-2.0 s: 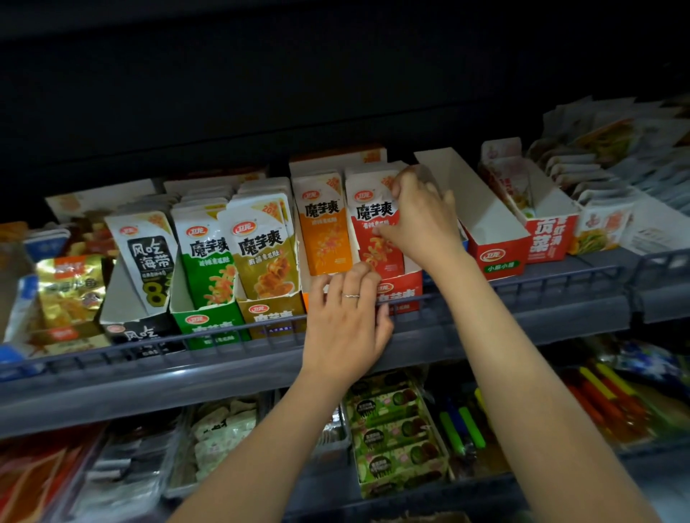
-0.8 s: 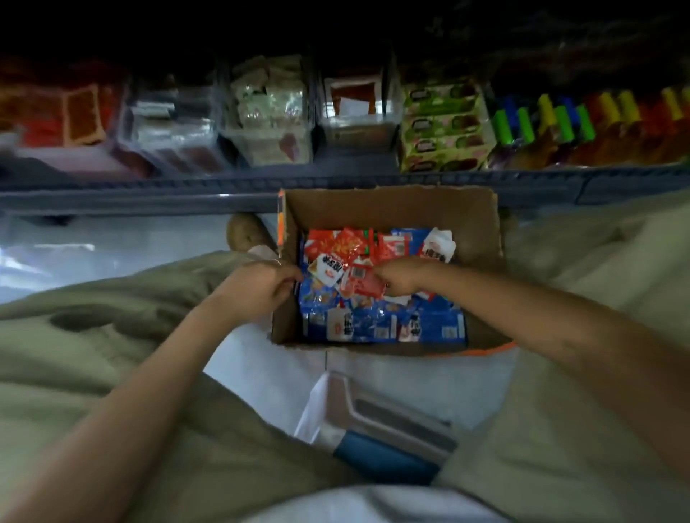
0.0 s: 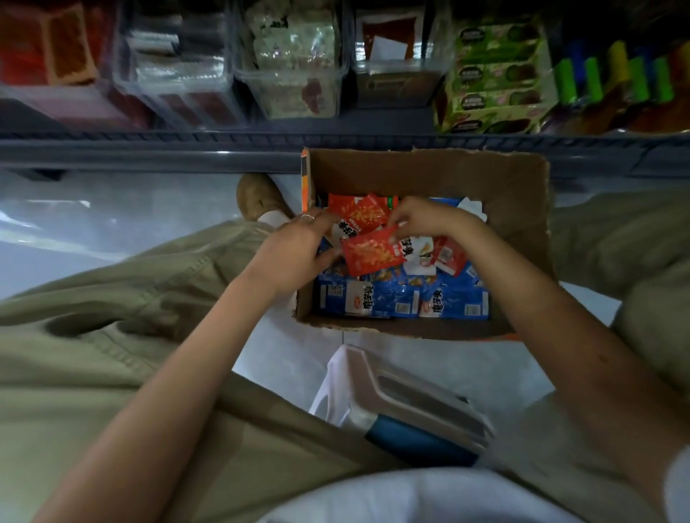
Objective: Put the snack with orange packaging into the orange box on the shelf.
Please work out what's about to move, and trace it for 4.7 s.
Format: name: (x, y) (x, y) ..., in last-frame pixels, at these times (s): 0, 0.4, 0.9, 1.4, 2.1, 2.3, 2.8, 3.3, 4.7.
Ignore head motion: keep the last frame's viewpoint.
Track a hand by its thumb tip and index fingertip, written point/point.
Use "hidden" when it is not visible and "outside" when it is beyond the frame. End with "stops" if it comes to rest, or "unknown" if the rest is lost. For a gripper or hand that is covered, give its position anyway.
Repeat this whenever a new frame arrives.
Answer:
red and white snack packet: (386, 251) (296, 214) (287, 221) (304, 219) outside hidden hidden hidden hidden
red and white snack packet: (357, 220) (348, 233) (360, 255) (392, 252) (445, 61) outside outside hidden hidden
left hand: (338, 246)/(340, 209) (288, 225)/(288, 177) (283, 235)/(271, 176) (300, 226)/(312, 198) (459, 98)/(474, 3) outside unknown
right hand: (388, 241)/(385, 238) (354, 215)/(356, 200) (384, 268)/(374, 242) (387, 245)/(398, 250) (456, 13)/(473, 6) outside outside unknown

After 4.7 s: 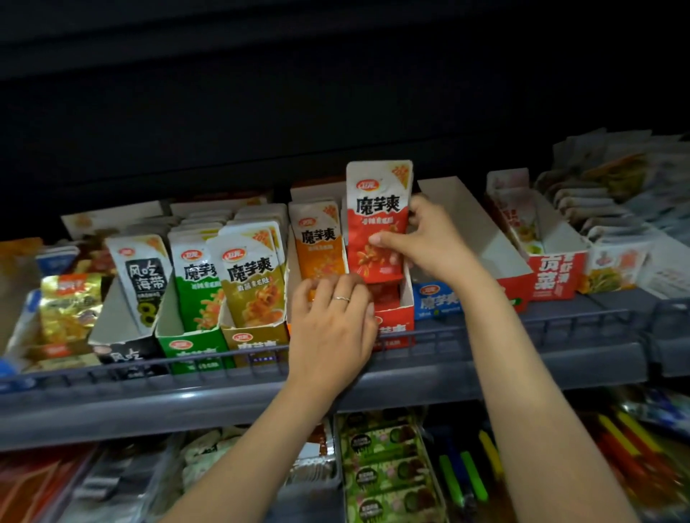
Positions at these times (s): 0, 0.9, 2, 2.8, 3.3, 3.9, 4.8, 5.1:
red and white snack packet: (377, 221) (343, 234) (249, 275) (284, 254) (311, 253) (401, 218) (379, 254) (376, 264)
left hand: (366, 298)/(358, 295) (305, 278)/(291, 254) (181, 251)/(224, 273) (232, 275)/(223, 272) (254, 286)/(243, 304) (316, 339)/(320, 311) (325, 362)/(358, 309) (327, 365)/(357, 309)
right hand: (367, 231)/(383, 206) (345, 216)/(351, 227) (280, 256)/(281, 253) (311, 228)/(315, 210) (337, 227)/(334, 205) (416, 172)/(419, 162) (385, 213)/(389, 206) (370, 262)/(374, 195)

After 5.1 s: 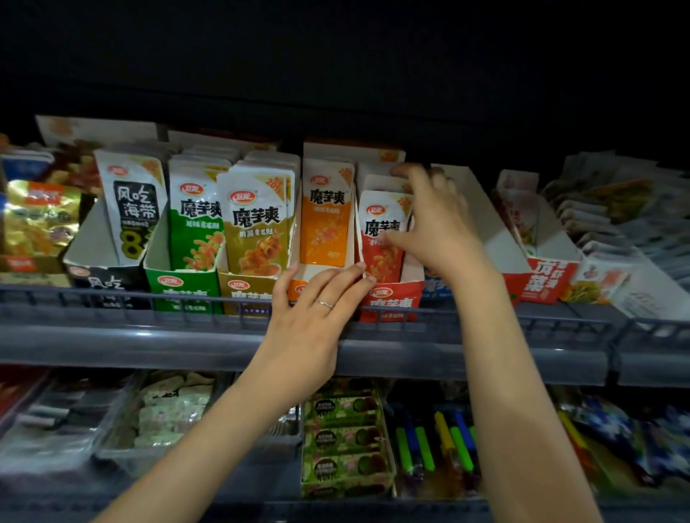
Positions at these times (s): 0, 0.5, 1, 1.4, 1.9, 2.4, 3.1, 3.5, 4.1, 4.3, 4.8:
red and white snack packet: (384, 236) (383, 233) (399, 203) (357, 222) (309, 257) (294, 260) (312, 229) (341, 218) (437, 178) (429, 191) (393, 233)
left hand: (322, 326)/(360, 277) (326, 326)/(360, 277) (334, 327)/(368, 275) (333, 257)/(310, 224) (311, 259)/(317, 250) (299, 261)/(297, 248) (294, 268)/(291, 250) (334, 238)/(331, 224) (423, 197)/(427, 175) (421, 211)/(411, 192) (333, 248)/(366, 240)
right hand: (379, 233)/(397, 166) (386, 242)/(400, 175) (429, 177)/(453, 193) (374, 179)/(375, 168) (281, 200)/(287, 199) (271, 232)/(277, 219) (300, 205)/(310, 206) (317, 201)/(328, 182) (417, 161)/(433, 138) (424, 179)/(442, 146) (402, 224)/(407, 198)

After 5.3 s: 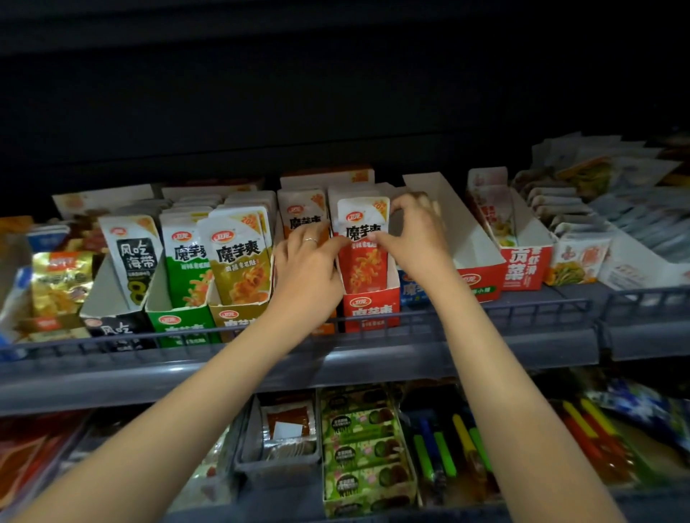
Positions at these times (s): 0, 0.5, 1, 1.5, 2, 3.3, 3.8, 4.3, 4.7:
red and white snack packet: hidden hidden outside outside outside outside outside outside (300, 513)
left hand: (332, 258)/(349, 225) (315, 309)/(341, 288) outside outside outside outside outside outside outside/(251, 444)
right hand: (369, 230)/(389, 204) (368, 231)/(372, 229) outside outside outside outside outside outside (289, 510)/(289, 493)

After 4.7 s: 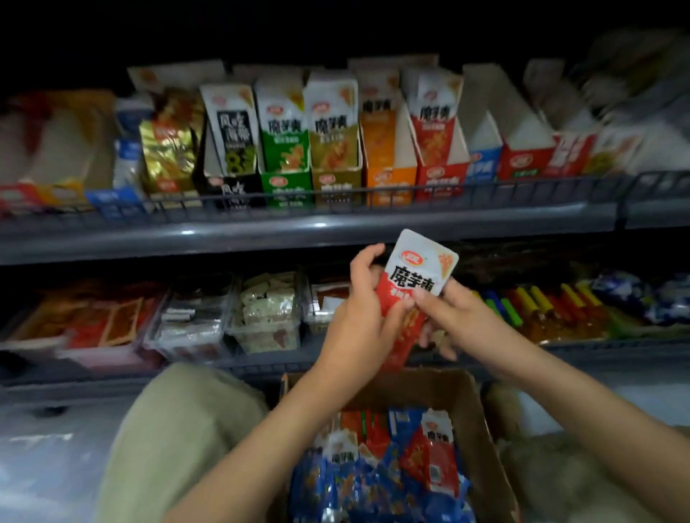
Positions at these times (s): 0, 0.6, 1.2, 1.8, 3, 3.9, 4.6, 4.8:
red and white snack packet: (410, 297) (522, 36) (453, 102) (443, 115) (439, 157) stops
red and white snack packet: (440, 453) (440, 453) (440, 453) (440, 453) (440, 453) (425, 450) (322, 418) (310, 421)
red and white snack packet: (416, 455) (416, 455) (416, 455) (416, 455) (416, 455) (416, 455) (416, 455) (420, 434)
left hand: (414, 295)/(388, 244) (431, 171)/(417, 138) (421, 187)/(418, 160) (420, 187)/(416, 160) (370, 372)/(368, 365) (344, 489)/(353, 472) (324, 425)/(328, 411) (312, 423)/(313, 415)
right hand: (409, 287)/(407, 281) (523, 40)/(522, 38) (446, 102)/(452, 98) (436, 124)/(448, 68) (397, 327)/(388, 324) (444, 465)/(440, 471) (355, 428)/(347, 443) (384, 465)/(411, 450)

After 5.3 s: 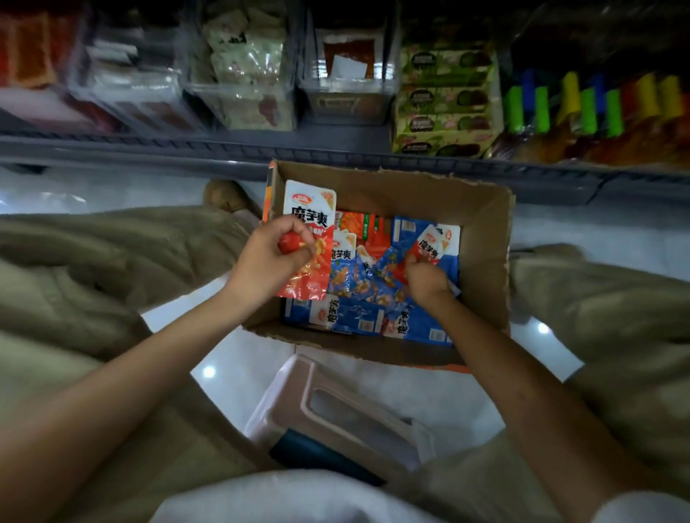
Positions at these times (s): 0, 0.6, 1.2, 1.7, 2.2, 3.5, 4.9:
red and white snack packet: (306, 239) (298, 241) (222, 129) hidden hidden hidden hidden
red and white snack packet: (422, 253) (331, 222) hidden hidden hidden hidden hidden
left hand: (314, 248)/(314, 242) (297, 208)/(315, 214) (226, 80)/(236, 52) unknown
right hand: (413, 278)/(414, 256) (368, 196)/(377, 198) (282, 165)/(275, 97) unknown

